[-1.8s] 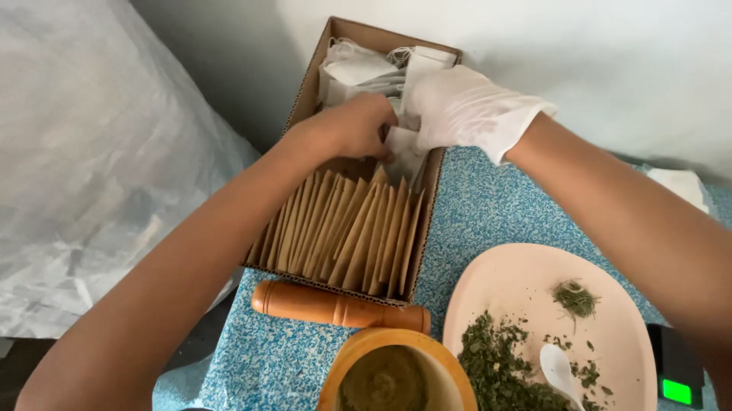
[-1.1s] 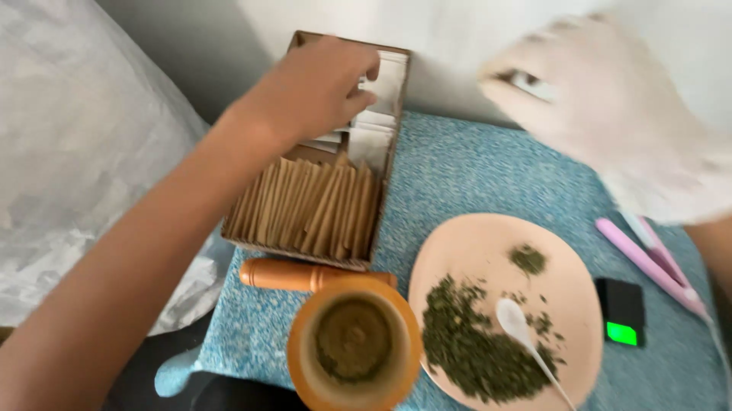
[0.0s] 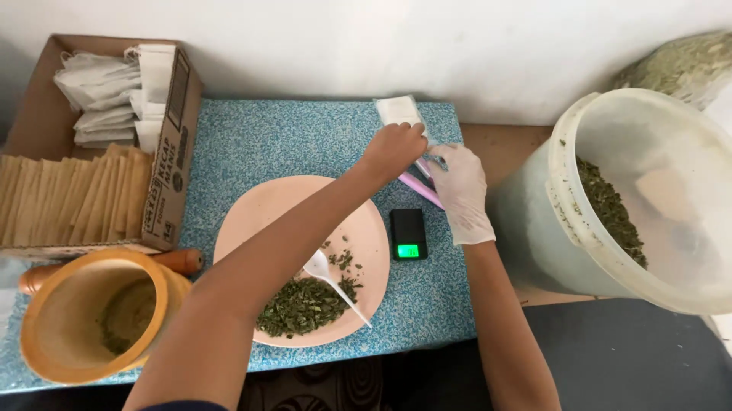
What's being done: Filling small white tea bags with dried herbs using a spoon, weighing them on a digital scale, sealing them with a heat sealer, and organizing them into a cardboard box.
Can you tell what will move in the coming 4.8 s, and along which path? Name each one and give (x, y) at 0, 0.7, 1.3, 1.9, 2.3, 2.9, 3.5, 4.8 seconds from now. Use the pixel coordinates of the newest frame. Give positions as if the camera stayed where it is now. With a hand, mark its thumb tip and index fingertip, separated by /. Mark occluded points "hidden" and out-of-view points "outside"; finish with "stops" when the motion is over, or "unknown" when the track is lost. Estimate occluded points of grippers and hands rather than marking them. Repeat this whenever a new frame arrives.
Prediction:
white tea bag with string: hidden hidden (420, 146) (427, 134) (330, 241) (295, 267) (269, 279) (267, 288)
left hand: (408, 142)/(410, 147) (410, 154)/(412, 155) (410, 149)/(406, 152) (408, 144)/(409, 141) (297, 243)/(305, 235) (257, 282)/(245, 262) (276, 309)/(270, 303) (252, 302)/(253, 300)
right hand: (426, 163)/(426, 153) (419, 165)/(422, 152) (418, 162)/(428, 135) (416, 155)/(429, 147) (415, 185)/(417, 168) (318, 285)/(315, 280) (279, 308)/(282, 313) (266, 309)/(278, 307)

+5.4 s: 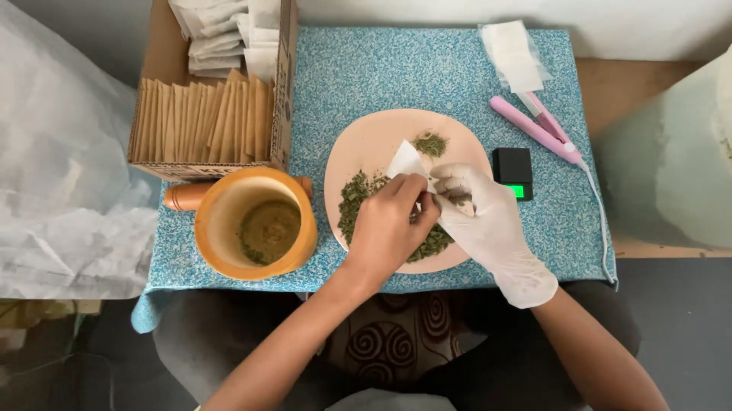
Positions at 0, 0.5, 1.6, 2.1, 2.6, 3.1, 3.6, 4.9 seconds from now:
white tea bag with string: (408, 166) (425, 180) (415, 208) (415, 214) (419, 203) (416, 187) (419, 201) (410, 225)
left hand: (426, 193)/(424, 197) (423, 194)/(421, 196) (409, 223)/(414, 173) (417, 234)/(425, 182) (409, 215)/(421, 189) (413, 219)/(424, 198) (427, 227)/(435, 213) (416, 239)/(423, 195)
right hand: (430, 196)/(432, 182) (448, 192)/(436, 196) (430, 219)/(423, 207) (429, 229)/(422, 225) (428, 218)/(426, 209) (428, 220)/(426, 207) (429, 220)/(419, 188) (431, 229)/(425, 177)

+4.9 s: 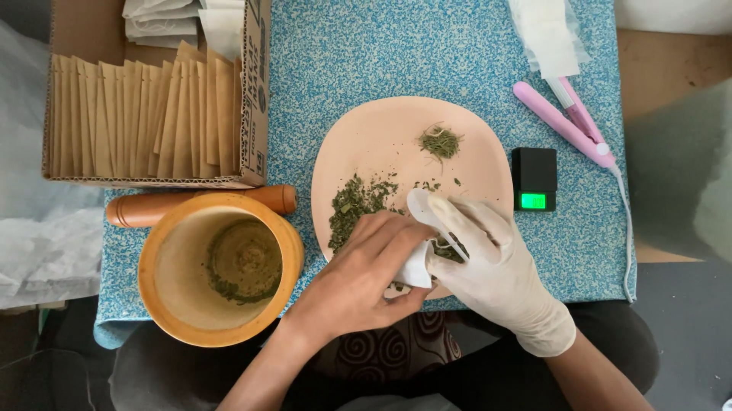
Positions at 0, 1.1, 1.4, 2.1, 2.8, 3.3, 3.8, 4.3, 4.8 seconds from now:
white plastic spoon: (444, 233) (444, 233) (444, 233) (457, 211) (364, 179) (374, 202) (395, 195) (447, 200) (441, 221)
white tea bag with string: (414, 265) (417, 236) (395, 220) (393, 217) (454, 312) (451, 306) (419, 270) (391, 238) (394, 241)
left hand: (422, 287)/(434, 235) (419, 260)/(419, 214) (398, 239)/(395, 193) (401, 236)/(385, 190) (453, 321)/(453, 283) (451, 317)/(449, 279) (427, 288)/(413, 237) (404, 258)/(387, 205) (407, 258)/(394, 207)
right hand: (438, 261)/(435, 202) (454, 245)/(439, 233) (457, 235)/(467, 236) (467, 223)/(475, 213) (396, 186)/(386, 175) (418, 202)/(396, 189) (427, 201)/(419, 180) (495, 201)/(478, 191) (486, 216)/(464, 204)

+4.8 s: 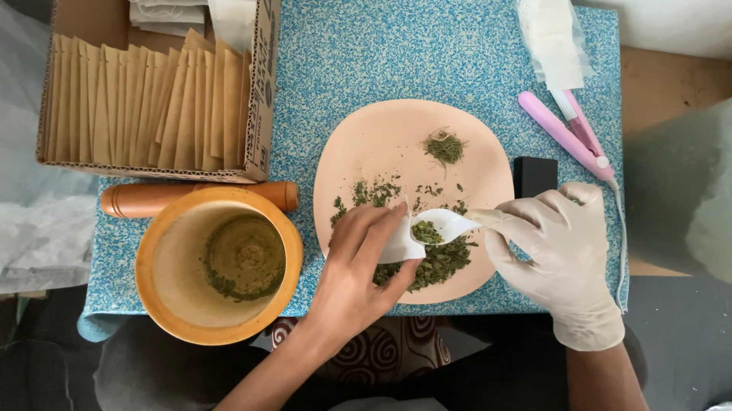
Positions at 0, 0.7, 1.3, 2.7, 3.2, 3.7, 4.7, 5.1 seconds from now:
white plastic spoon: (471, 223) (464, 233) (487, 223) (509, 205) (500, 212) (478, 210) (510, 208) (510, 220)
white tea bag with string: (401, 241) (413, 248) (403, 252) (400, 231) (393, 227) (394, 228) (402, 239) (407, 249)
left hand: (413, 259)/(404, 207) (416, 267)/(416, 220) (419, 268)/(409, 223) (406, 251)/(397, 205) (402, 248)/(388, 204) (404, 250)/(392, 205) (409, 260)/(401, 213) (418, 268)/(410, 218)
right hand: (494, 221)/(474, 208) (482, 225)/(465, 219) (543, 256)/(570, 207) (498, 210)/(498, 190) (496, 214)/(493, 193) (473, 213)/(470, 197) (511, 209)/(514, 193) (504, 224)/(513, 211)

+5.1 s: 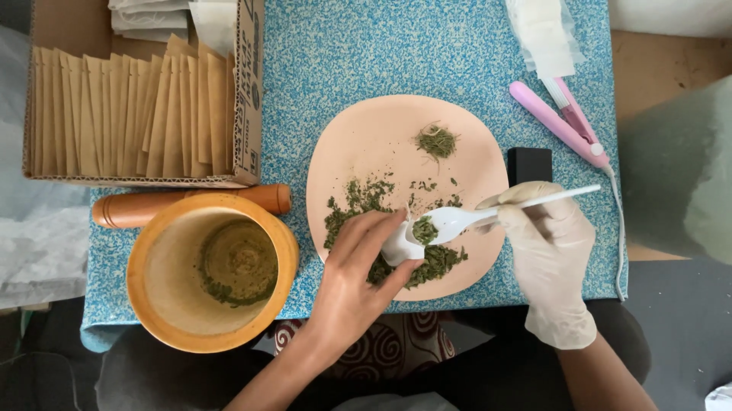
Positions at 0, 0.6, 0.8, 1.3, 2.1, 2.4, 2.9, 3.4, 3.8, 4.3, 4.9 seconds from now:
white plastic spoon: (499, 210) (498, 232) (496, 241) (502, 252) (491, 189) (456, 203) (460, 204) (465, 202) (464, 211) (469, 208) (499, 204)
white tea bag with string: (401, 244) (399, 243) (399, 242) (400, 241) (379, 220) (379, 221) (381, 221) (382, 222) (389, 226) (393, 227) (400, 240)
left hand: (414, 264)/(403, 213) (412, 260)/(401, 214) (411, 260)/(400, 212) (412, 259)/(401, 211) (388, 243)/(371, 197) (389, 244)/(370, 196) (391, 244)/(372, 197) (391, 245)/(374, 199) (399, 247)/(386, 202) (402, 250)/(389, 204) (414, 263)/(402, 212)
right hand: (499, 215)/(507, 202) (484, 230)/(506, 219) (485, 247)/(501, 235) (484, 256)/(496, 248) (491, 192)/(489, 176) (453, 208)/(451, 192) (463, 203)/(459, 192) (469, 198)/(466, 190) (467, 206)/(461, 201) (471, 205)/(465, 195) (506, 204)/(508, 191)

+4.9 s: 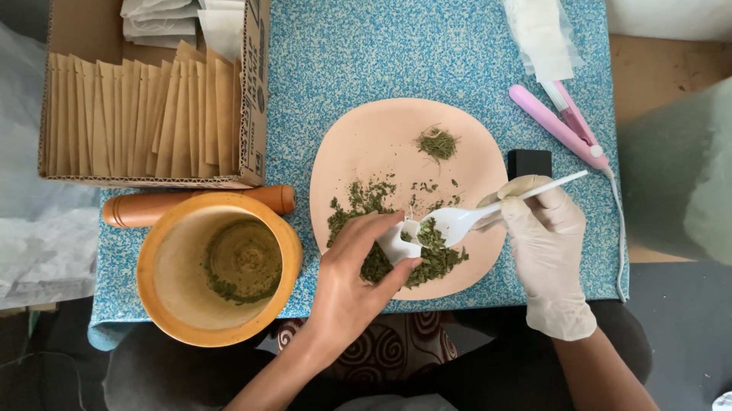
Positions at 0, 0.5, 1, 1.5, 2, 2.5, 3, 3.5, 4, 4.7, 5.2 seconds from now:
white plastic spoon: (498, 205) (499, 212) (495, 223) (487, 238) (481, 254) (511, 261) (549, 271) (534, 203) (505, 184) (454, 200) (454, 201)
white tea bag with string: (399, 242) (398, 247) (395, 248) (404, 247) (423, 256) (428, 266) (427, 263) (430, 272) (424, 271) (394, 222) (397, 223)
left hand: (413, 264)/(402, 214) (411, 270)/(378, 196) (412, 269)/(383, 203) (411, 264)/(399, 214) (426, 276)/(417, 227) (433, 284)/(428, 233) (430, 280)/(422, 228) (428, 280)/(429, 249) (419, 284)/(407, 225) (397, 244)/(353, 175) (400, 245)/(361, 178)
right hand: (504, 205)/(506, 193) (496, 217)/(503, 203) (487, 229)/(496, 214) (464, 245)/(474, 228) (456, 261)/(463, 242) (494, 253)/(502, 236) (530, 256)/(529, 252) (521, 201)/(530, 177) (503, 195)/(502, 175) (452, 206)/(446, 190) (455, 205)/(450, 189)

